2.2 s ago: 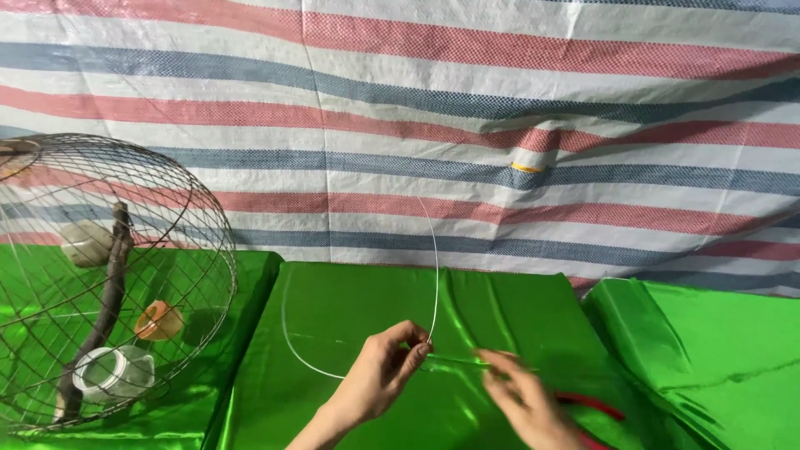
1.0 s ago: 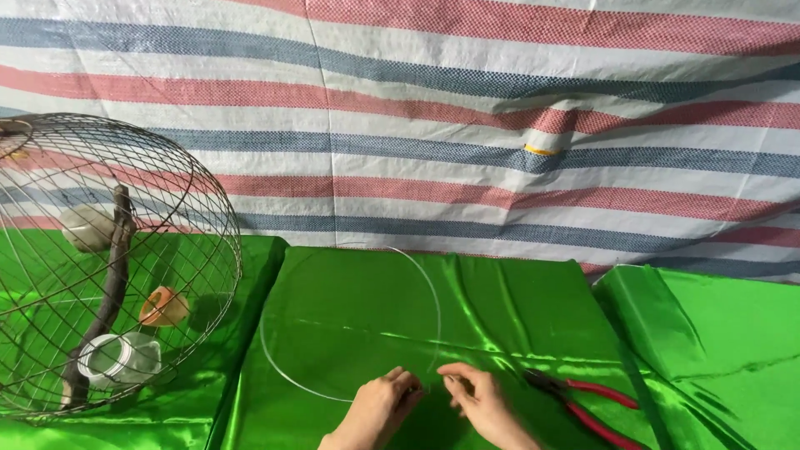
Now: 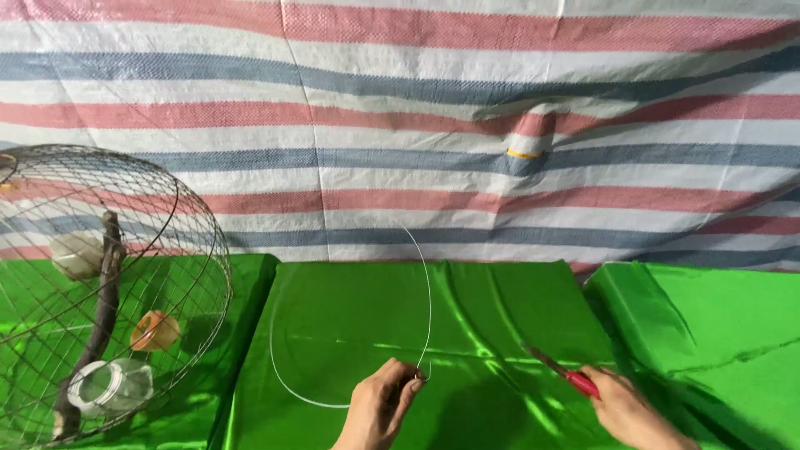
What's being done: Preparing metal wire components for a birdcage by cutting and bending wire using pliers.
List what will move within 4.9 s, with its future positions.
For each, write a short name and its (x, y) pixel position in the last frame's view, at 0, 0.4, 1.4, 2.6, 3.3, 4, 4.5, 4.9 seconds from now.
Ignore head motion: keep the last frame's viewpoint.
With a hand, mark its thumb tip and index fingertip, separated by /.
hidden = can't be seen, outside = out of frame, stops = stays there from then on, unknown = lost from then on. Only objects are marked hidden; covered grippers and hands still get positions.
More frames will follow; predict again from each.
thin silver wire loop: (351, 315) (351, 310) (342, 308) (335, 317) (346, 317) (346, 316) stops
red-handled pliers: (576, 379) (457, 396) (433, 394) (433, 396) (440, 401) (432, 397) (425, 395) (425, 391)
left hand: (420, 381)/(421, 381) (411, 361)/(410, 362) (400, 360)/(400, 361) (402, 366)/(395, 364) (405, 377)/(399, 374) (397, 369)/(391, 370) stops
right hand: (593, 393)/(575, 385) (453, 428)/(445, 406) (439, 396)/(431, 364) (444, 388)/(433, 367) (450, 394)/(438, 375) (431, 414)/(431, 370) (435, 388)/(427, 377) (434, 395)/(420, 379)

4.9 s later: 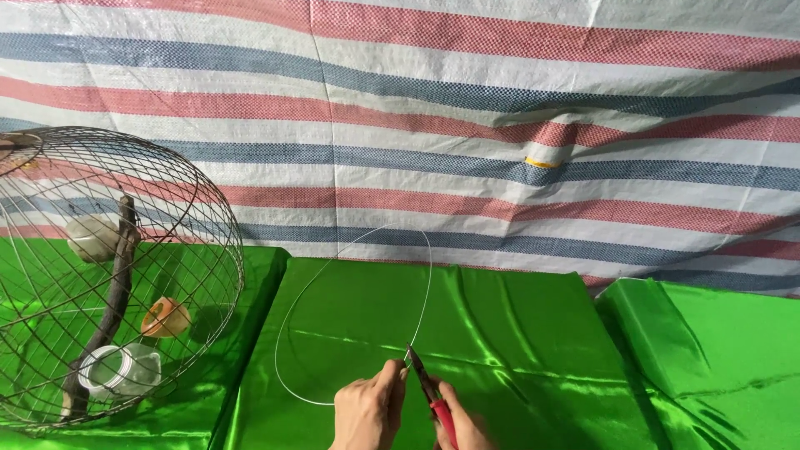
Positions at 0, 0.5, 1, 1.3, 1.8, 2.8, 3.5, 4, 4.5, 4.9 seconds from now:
thin silver wire loop: (354, 314) (353, 316) (346, 323) (350, 320) (352, 320) (336, 316) (335, 327) (338, 330) (336, 325) (329, 321)
red-handled pliers: (435, 400) (436, 398) (439, 405) (441, 406) (438, 396) (437, 386) (529, 415) (541, 413) stops
left hand: (405, 374)/(400, 380) (403, 371)/(401, 379) (410, 379)/(402, 380) (408, 380)/(400, 382) (403, 373)/(396, 380) (403, 366)/(398, 370) (407, 396)/(421, 368) (394, 402)/(416, 356) (402, 375)/(406, 377) (403, 361)/(405, 358)
right hand: (442, 404)/(427, 386) (435, 419)/(432, 379) (437, 404)/(431, 379) (439, 397)/(433, 374) (435, 430)/(429, 365) (438, 410)/(427, 372) (539, 445)/(520, 390) (542, 444)/(537, 390) (532, 432)/(536, 388) (546, 438)/(561, 398)

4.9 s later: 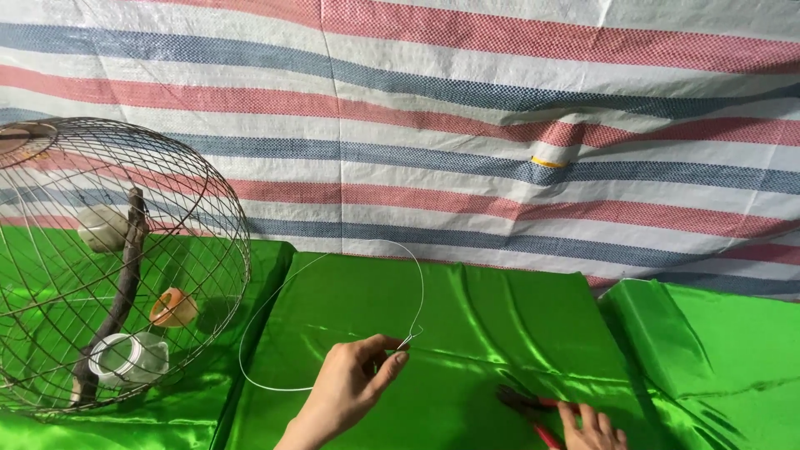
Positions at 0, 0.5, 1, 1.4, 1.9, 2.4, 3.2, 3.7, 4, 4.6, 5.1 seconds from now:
thin silver wire loop: (332, 315) (341, 327) (342, 331) (342, 332) (340, 331) (342, 334) (344, 342) (344, 337) stops
red-handled pliers: (545, 413) (545, 413) (545, 413) (543, 409) (506, 416) (465, 421) (463, 425) (463, 423) (461, 414) stops
left hand: (405, 356)/(407, 353) (418, 375)/(420, 375) (418, 385)/(419, 386) (421, 385)/(423, 384) (419, 379)/(416, 385) (419, 389)/(417, 398) (421, 394)/(425, 397) (421, 387)/(422, 396) (419, 384)/(420, 389) (420, 384)/(419, 394) (420, 383)/(418, 397)
right hand: (546, 437)/(561, 398) outside/(552, 392) outside/(550, 391) (580, 443)/(552, 396) (512, 449)/(504, 417) (470, 434)/(466, 421) (458, 444)/outside outside/(463, 442) (458, 437)/(462, 439) stops

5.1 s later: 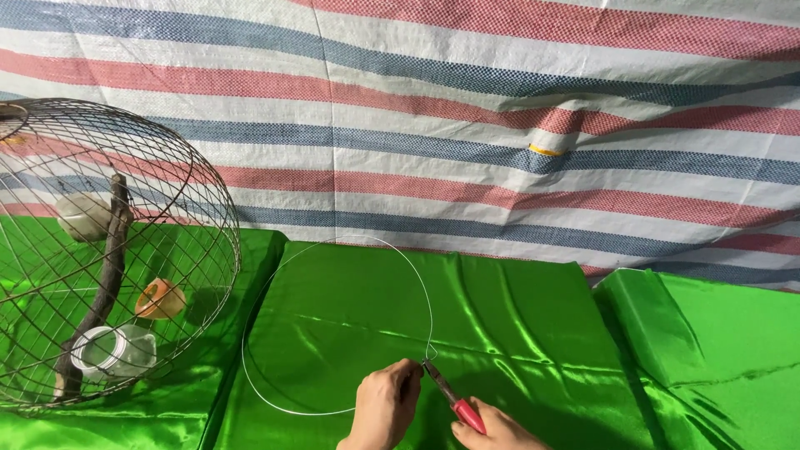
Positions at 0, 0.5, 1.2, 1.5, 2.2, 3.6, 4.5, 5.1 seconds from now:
thin silver wire loop: (336, 325) (338, 327) (338, 327) (342, 327) (342, 328) (339, 331) (359, 322) (343, 345)
red-handled pliers: (459, 404) (459, 407) (459, 407) (467, 401) (462, 400) (472, 407) (481, 376) (477, 313)
left hand: (417, 373)/(415, 387) (419, 375)/(412, 390) (422, 374)/(415, 391) (422, 377)/(421, 374) (422, 377)/(427, 374) (423, 383)/(430, 379) (417, 406)/(418, 396) (390, 308)/(385, 268)
right hand: (453, 428)/(462, 431) (456, 431)/(462, 430) (459, 427)/(453, 425) (464, 426)/(459, 418) (460, 420)/(458, 416) (470, 430)/(459, 424) (466, 379)/(465, 364) (475, 340)/(463, 312)

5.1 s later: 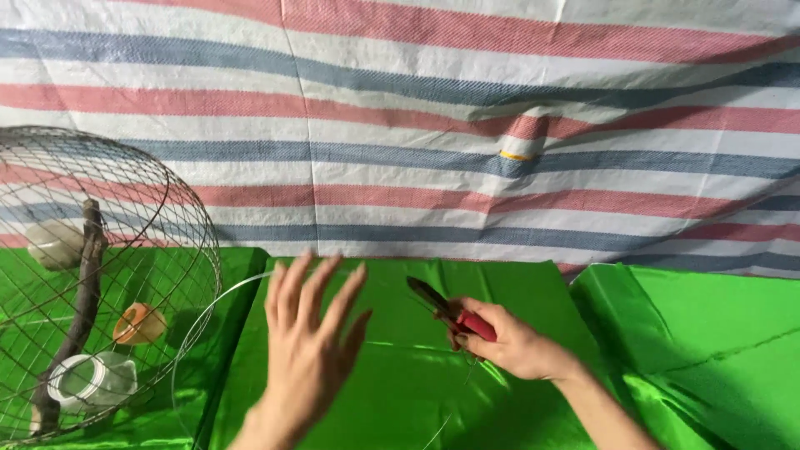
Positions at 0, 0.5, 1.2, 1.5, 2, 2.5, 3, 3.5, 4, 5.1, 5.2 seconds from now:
thin silver wire loop: (328, 356) (346, 315) (422, 345) (434, 332) (423, 283) (431, 300) (438, 293) (440, 325) stops
red-handled pliers: (458, 315) (522, 253) (518, 261) (531, 250) (510, 292) (501, 287) (511, 252) (502, 263) (500, 260) (502, 255) (515, 244)
left hand: (371, 316)/(363, 276) (331, 268)/(341, 255) (321, 314)/(332, 320) (334, 297)/(364, 300) (388, 277)/(380, 315) (405, 313)/(427, 295) (412, 259)/(431, 254) (421, 247)/(438, 248) (417, 232)/(411, 258) (422, 225)/(418, 244) (424, 234)/(427, 240)
right hand: (457, 341)/(444, 315) (504, 272)/(485, 251) (515, 283)/(504, 266) (526, 270)/(518, 250) (520, 281)/(508, 260) (517, 283)/(495, 262) (518, 268)/(505, 227) (513, 286)/(489, 247) (512, 283)/(486, 244) (516, 278)/(492, 238) (524, 270)/(505, 231)

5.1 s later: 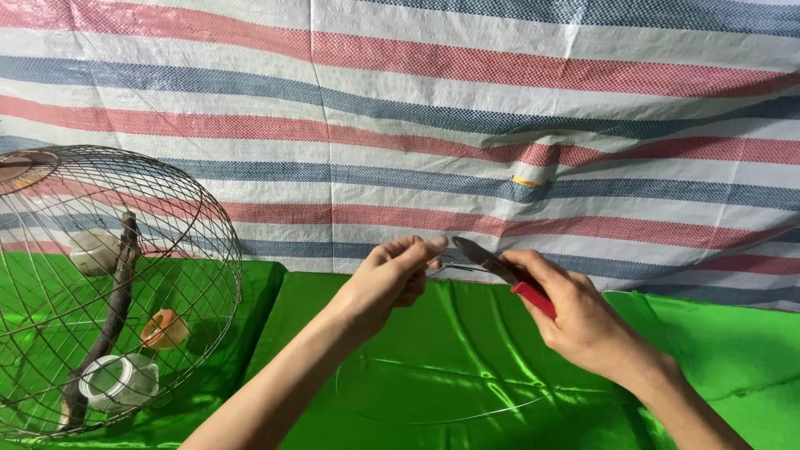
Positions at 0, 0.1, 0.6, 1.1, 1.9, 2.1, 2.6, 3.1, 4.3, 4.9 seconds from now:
thin silver wire loop: (450, 342) (451, 339) (337, 313) (348, 340) (361, 336) (359, 337) (340, 350) (338, 354) (338, 352) (361, 341)
red-handled pliers: (512, 278) (526, 267) (482, 313) (475, 436) outside outside outside (486, 444) (465, 438) (462, 443)
left hand: (437, 246)/(432, 263) (438, 255)/(441, 260) (443, 310)/(432, 315) (419, 390)/(415, 391) (447, 393)/(452, 400) (438, 389)/(442, 393) (425, 395)/(429, 398) (424, 402)/(426, 408) (421, 388)/(420, 396) (420, 412)/(419, 417)
right hand: (526, 300)/(503, 261) (534, 293)/(515, 255) (474, 323)/(469, 306) outside/(456, 441) outside outside outside outside/(494, 427) outside outside

